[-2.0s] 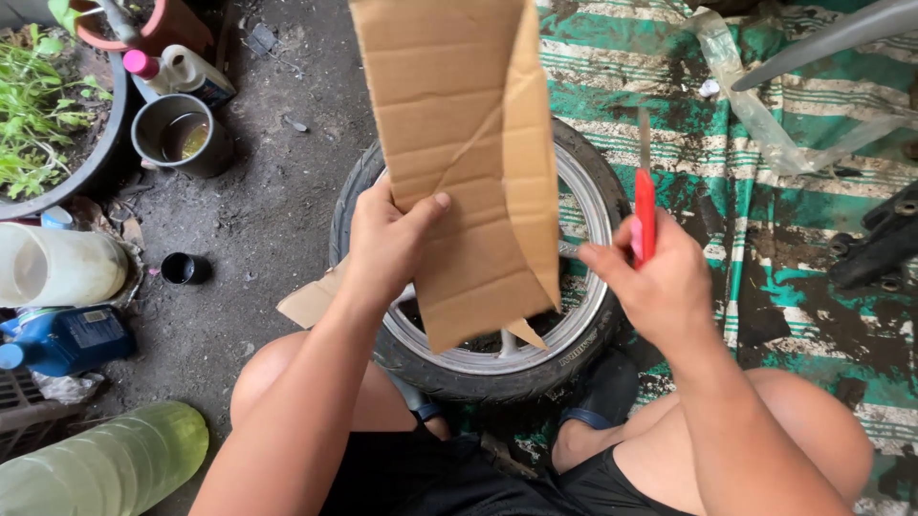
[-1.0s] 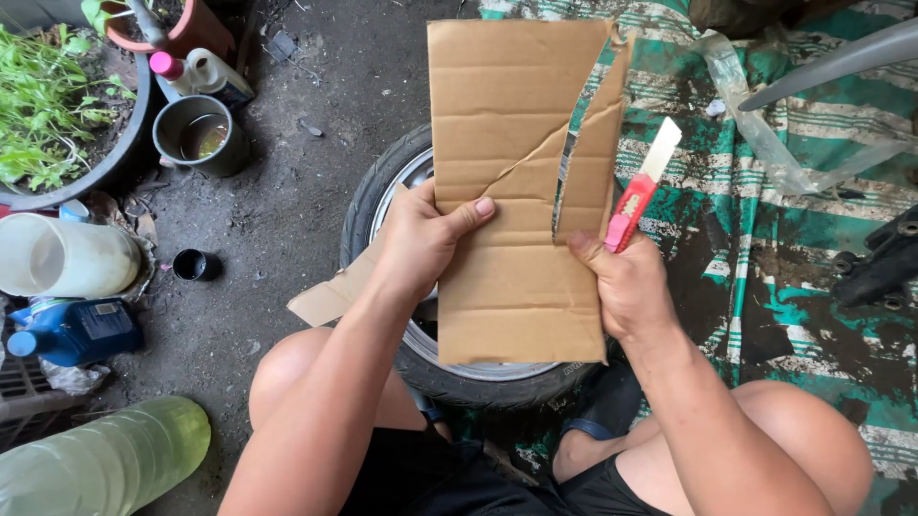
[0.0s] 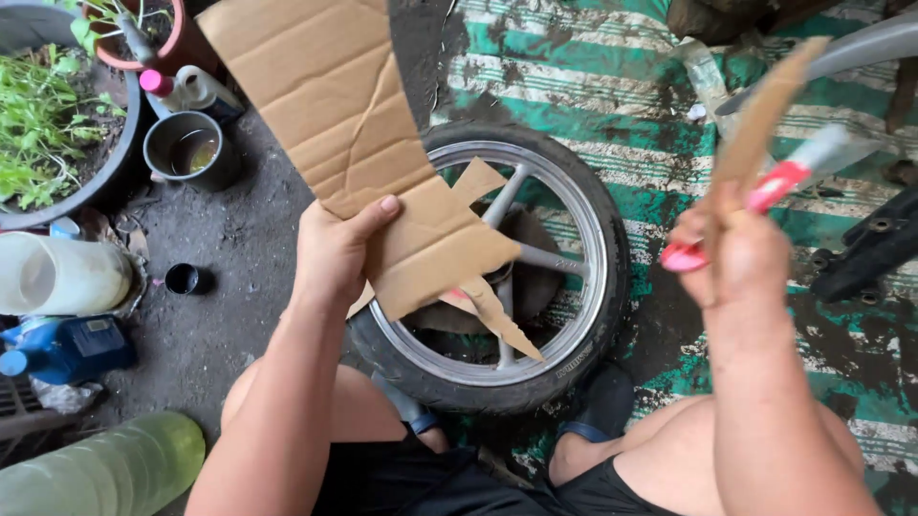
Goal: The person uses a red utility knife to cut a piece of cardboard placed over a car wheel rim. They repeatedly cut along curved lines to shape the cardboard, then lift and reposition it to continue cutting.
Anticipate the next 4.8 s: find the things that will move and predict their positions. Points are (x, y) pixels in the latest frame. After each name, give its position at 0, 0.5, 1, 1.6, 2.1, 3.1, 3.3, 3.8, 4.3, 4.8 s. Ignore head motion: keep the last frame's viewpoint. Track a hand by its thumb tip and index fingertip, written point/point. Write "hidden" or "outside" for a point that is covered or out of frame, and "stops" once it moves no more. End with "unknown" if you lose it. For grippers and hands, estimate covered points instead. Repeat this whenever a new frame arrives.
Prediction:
red utility knife: (775, 186) (538, 234) (550, 245) (595, 230) (643, 240) (602, 259) (598, 260) (568, 265) (581, 248) (573, 257)
large cardboard sheet: (359, 151) (279, 134) (392, 173) (411, 199) (508, 274) (510, 256) (485, 245) (513, 276) stops
leaf-shaped cardboard piece: (753, 143) (509, 230) (522, 244) (564, 224) (614, 231) (574, 255) (571, 252) (542, 271) stops
left hand: (398, 203)/(384, 174) (307, 176)/(275, 153) (345, 207)/(353, 176) (367, 216)/(377, 205) (463, 271)/(475, 271) (472, 252)/(484, 253) (486, 253)/(480, 265) (537, 293)/(535, 287) (537, 290)/(534, 283) (543, 285)/(538, 282)
right hand: (717, 179)/(724, 204) (510, 254)/(517, 252) (524, 262)/(531, 263) (564, 245)/(569, 235) (611, 259)/(617, 250) (574, 279)/(580, 275) (573, 284)/(583, 283) (560, 299)/(568, 287) (555, 292)/(577, 255) (556, 298)/(568, 266)

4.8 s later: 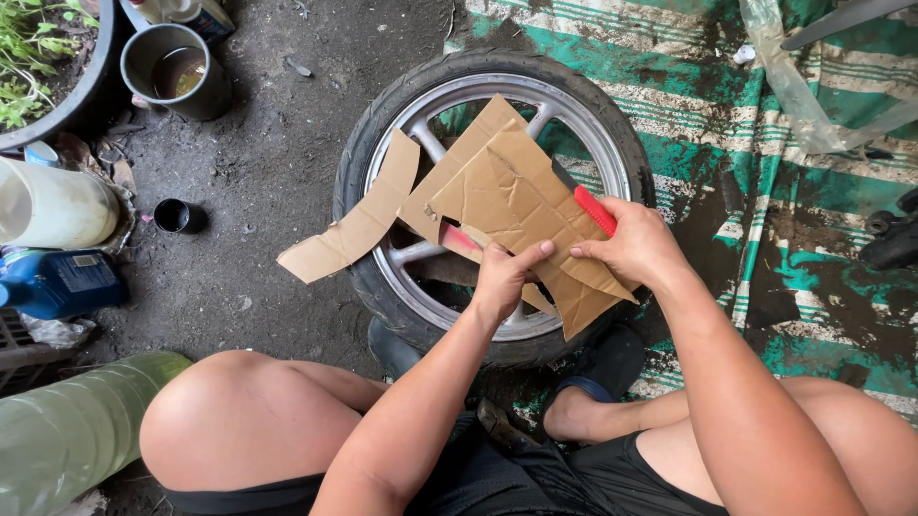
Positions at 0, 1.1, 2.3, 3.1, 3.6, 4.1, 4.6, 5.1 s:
red utility knife: (594, 209) (624, 222) (593, 219) (645, 199) (634, 208) (655, 185) (645, 196) (611, 212)
large cardboard sheet: (528, 222) (550, 240) (532, 230) (541, 231) stops
leaf-shaped cardboard piece: (556, 218) (586, 243) (561, 211) (609, 224) (599, 222) (617, 170) (603, 201) (579, 213)
left hand: (560, 238)/(553, 235) (544, 219)/(547, 231) (569, 235)/(553, 233) (538, 217)/(535, 229) (554, 226)/(550, 233) stops
right hand: (572, 254)/(587, 219) (605, 227)/(603, 218) (564, 244)/(590, 238) (635, 203)/(620, 201) (624, 205)/(608, 203) (636, 199)/(644, 184) (628, 211)/(621, 190) (585, 228)/(593, 211)

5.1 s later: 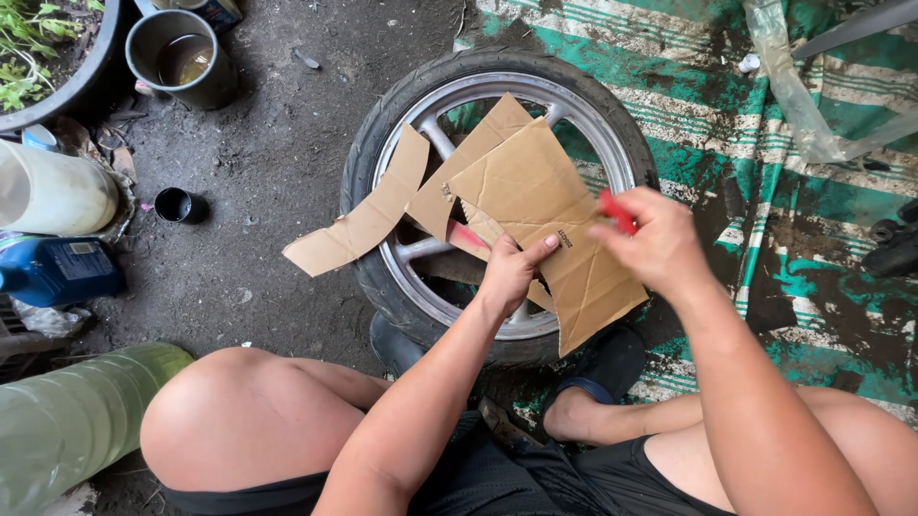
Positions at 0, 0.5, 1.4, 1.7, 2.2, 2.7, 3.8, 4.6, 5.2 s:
red utility knife: (617, 212) (615, 212) (606, 235) (591, 241) (557, 219) stops
large cardboard sheet: (551, 229) (551, 227) (559, 232) (549, 235) (524, 217) stops
leaf-shaped cardboard piece: (585, 212) (559, 237) (551, 243) (535, 245) (515, 233) stops
left hand: (563, 228)/(559, 230) (557, 243)/(556, 234) (554, 233)/(527, 216) (542, 235)/(512, 216) (516, 228)/(512, 197) (522, 270)/(500, 197) stops
right hand: (591, 227)/(599, 210) (581, 243)/(608, 206) (563, 273)/(576, 236) (556, 263)/(571, 244) (519, 243)/(540, 234) (516, 240)/(532, 233) stops

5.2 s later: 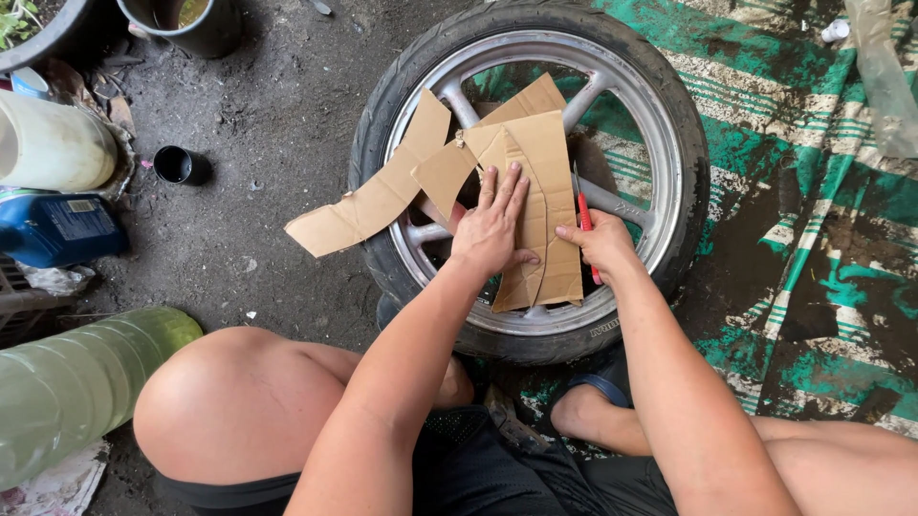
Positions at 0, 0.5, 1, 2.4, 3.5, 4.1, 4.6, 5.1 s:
red utility knife: (585, 216) (585, 216) (584, 182) (523, 153) (537, 174) (547, 199) (551, 217) (558, 240)
right hand: (544, 225)/(564, 226) (545, 225)/(564, 226) (585, 206)/(583, 179) (544, 178)/(532, 151) (553, 197)/(546, 173) (573, 234)/(557, 197) (574, 259)/(562, 216) (570, 277)/(567, 235)

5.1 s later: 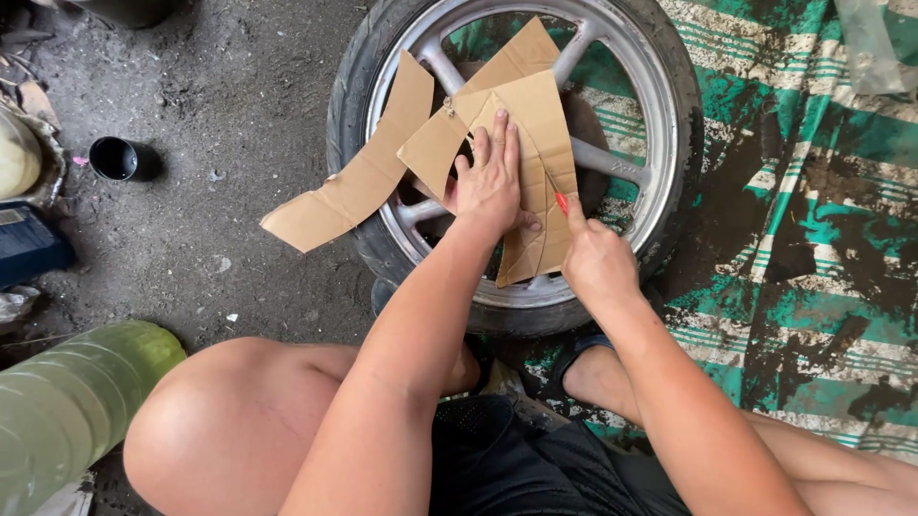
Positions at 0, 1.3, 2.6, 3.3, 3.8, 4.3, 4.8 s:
red utility knife: (562, 204) (554, 258) (540, 294) (535, 311) (590, 282) (582, 183) (685, 132)
large cardboard sheet: (548, 172) (548, 172) (550, 170) (548, 174) (551, 174) (537, 168) (612, 107)
leaf-shaped cardboard piece: (531, 186) (534, 184) (537, 184) (536, 187) (536, 189) (517, 138) (519, 142)
left hand: (538, 235)/(510, 127) (537, 226)/(509, 126) (539, 224)/(511, 125) (535, 228)/(512, 128) (533, 226)/(513, 129) (540, 188)/(507, 132) (546, 126)/(510, 121)
right hand: (578, 241)/(571, 198) (561, 289)/(563, 255) (538, 332)/(553, 296) (533, 346)/(548, 313) (583, 317)/(586, 296) (552, 208)/(564, 194) (647, 156)/(659, 139)

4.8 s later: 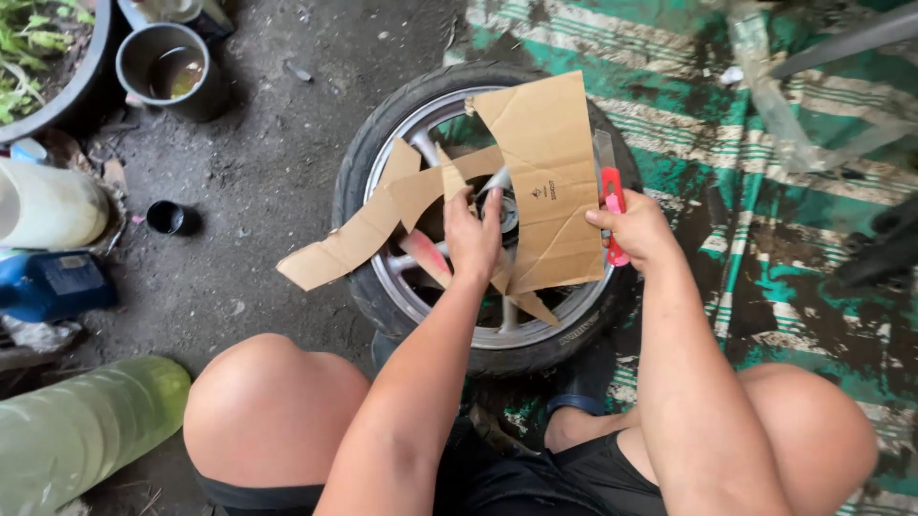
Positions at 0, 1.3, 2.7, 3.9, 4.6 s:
red utility knife: (612, 198) (567, 140) (550, 157) (530, 199) (667, 157)
large cardboard sheet: (554, 179) (471, 8) (452, 18) (417, 7) (541, 86)
left hand: (496, 192)/(471, 189) (512, 80)/(502, 71) (492, 62)/(489, 71) (415, 27)/(418, 55) (551, 156)/(523, 136)
right hand: (584, 217)/(594, 204) (576, 171)/(575, 118) (562, 193)/(556, 133) (537, 237)/(540, 179) (619, 181)/(632, 164)

